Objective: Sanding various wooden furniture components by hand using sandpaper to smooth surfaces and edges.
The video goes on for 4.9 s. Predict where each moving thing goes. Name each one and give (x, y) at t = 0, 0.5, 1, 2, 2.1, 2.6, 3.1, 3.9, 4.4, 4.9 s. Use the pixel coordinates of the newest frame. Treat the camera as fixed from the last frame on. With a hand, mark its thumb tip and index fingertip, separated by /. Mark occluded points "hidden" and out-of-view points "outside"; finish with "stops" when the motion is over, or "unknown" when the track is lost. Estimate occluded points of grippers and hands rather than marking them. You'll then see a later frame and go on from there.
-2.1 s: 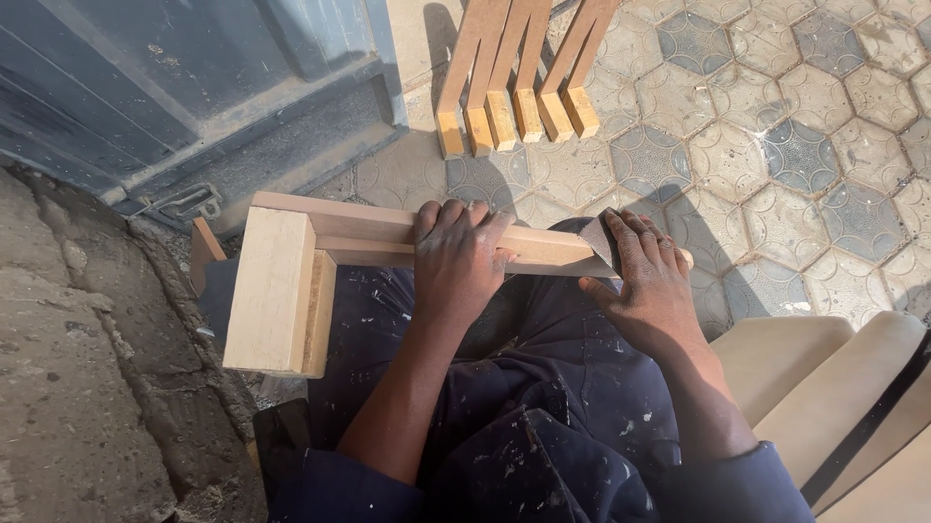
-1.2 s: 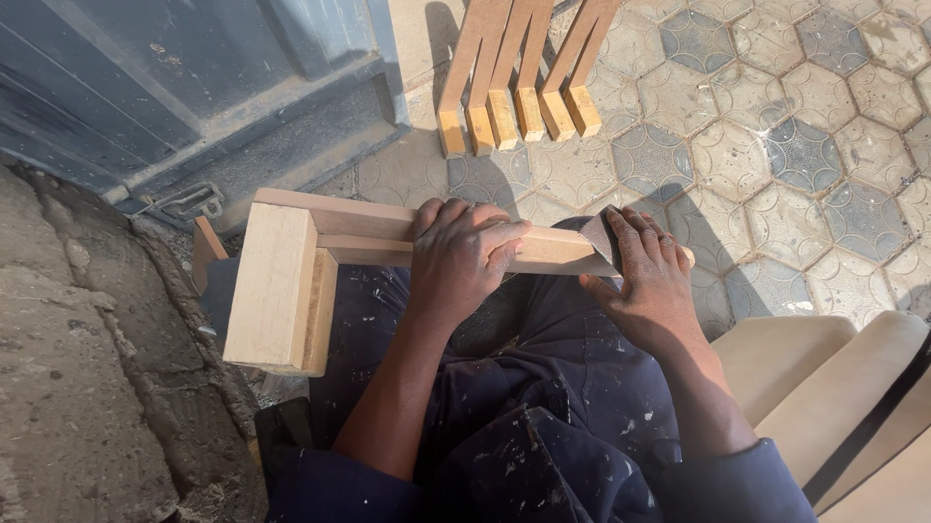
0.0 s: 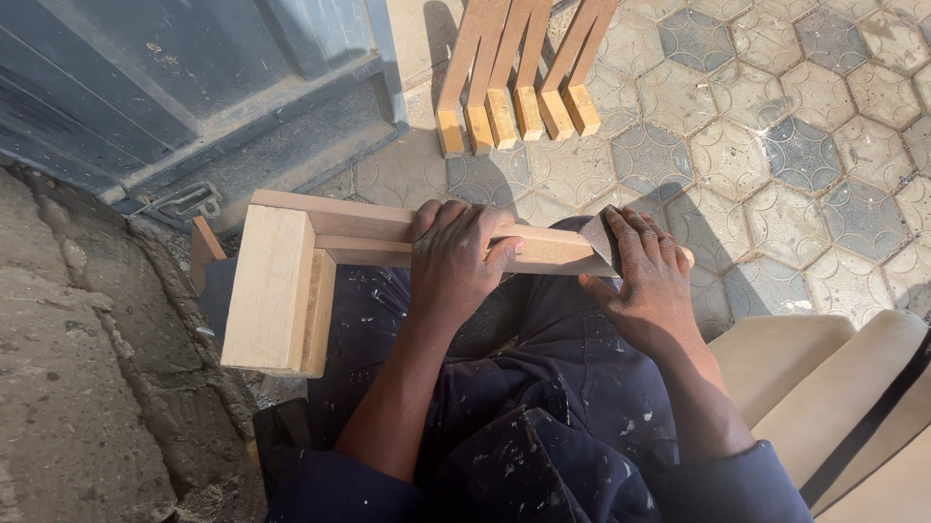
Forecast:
left hand: (516, 240)/(503, 218) (518, 243)/(511, 223) (517, 242)/(504, 219) (516, 243)/(510, 222) (517, 242)/(510, 221) (510, 242)/(515, 222) (513, 242)/(513, 220) (504, 246)/(519, 228) (514, 242)/(516, 227) (513, 231)/(513, 220)

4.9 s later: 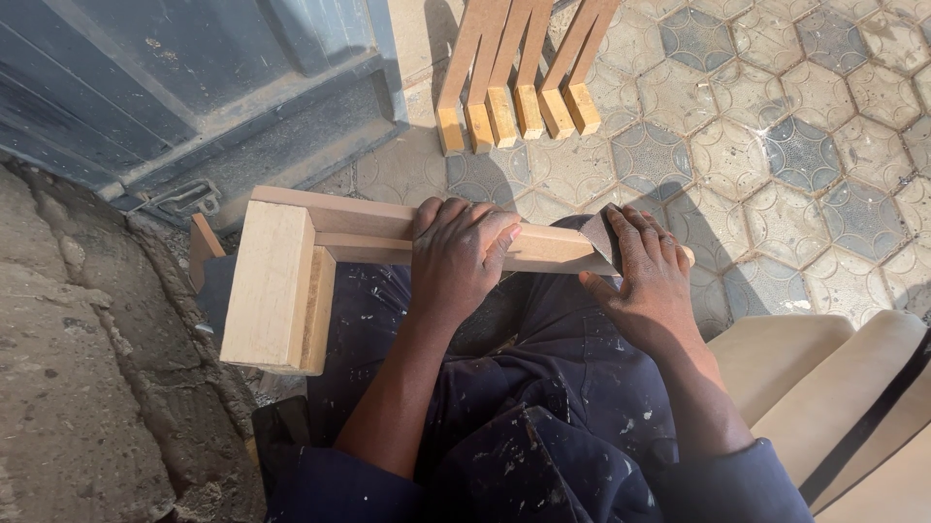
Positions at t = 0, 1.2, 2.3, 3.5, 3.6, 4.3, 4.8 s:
folded piece of sandpaper: (605, 238) (604, 239) (612, 239) (651, 246) (656, 249) (679, 249) (675, 262)
left hand: (514, 228)/(513, 216) (518, 234)/(510, 220) (401, 189)/(396, 213) (455, 200)/(430, 217) (510, 219)/(465, 227) (513, 248)/(483, 232) (510, 254)/(483, 230)
right hand: (580, 273)/(611, 210) (577, 273)/(609, 210) (589, 258)/(617, 215) (627, 271)/(673, 213) (625, 274)/(675, 218) (648, 279)/(658, 242) (656, 275)/(664, 217)

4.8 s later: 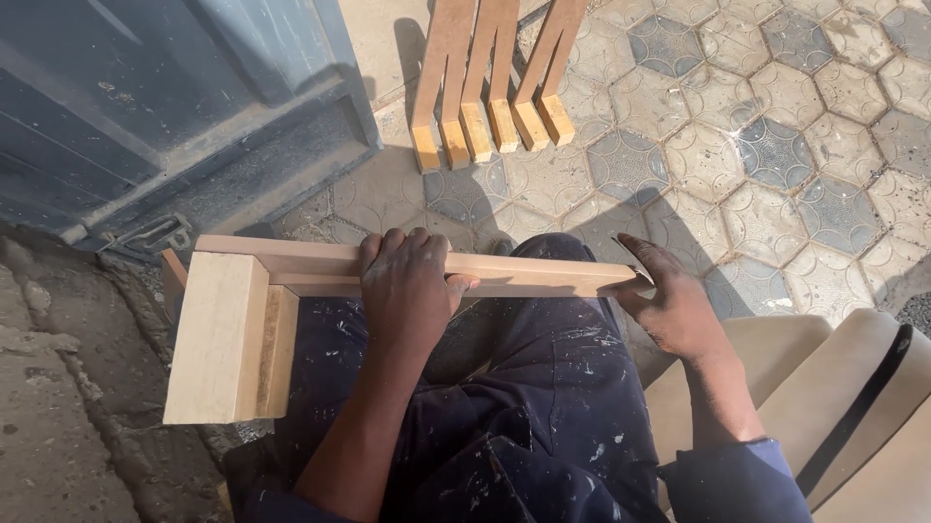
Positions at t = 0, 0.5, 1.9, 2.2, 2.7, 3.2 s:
forked wooden furniture part with end blocks: (381, 276) (389, 276) (390, 275) (390, 276) (394, 271) (465, 240)
folded piece of sandpaper: (636, 282) (469, 260) (595, 274) (473, 264) (650, 272) (811, 275)
left hand: (470, 282)/(440, 260) (460, 283)/(429, 203) (478, 282)/(442, 217) (465, 281)/(442, 215) (478, 277)/(454, 249) (501, 243)/(480, 207)
right hand: (617, 296)/(623, 236) (475, 299)/(461, 227) (577, 292)/(582, 235) (482, 293)/(461, 256) (636, 290)/(641, 242) (740, 310)/(765, 235)

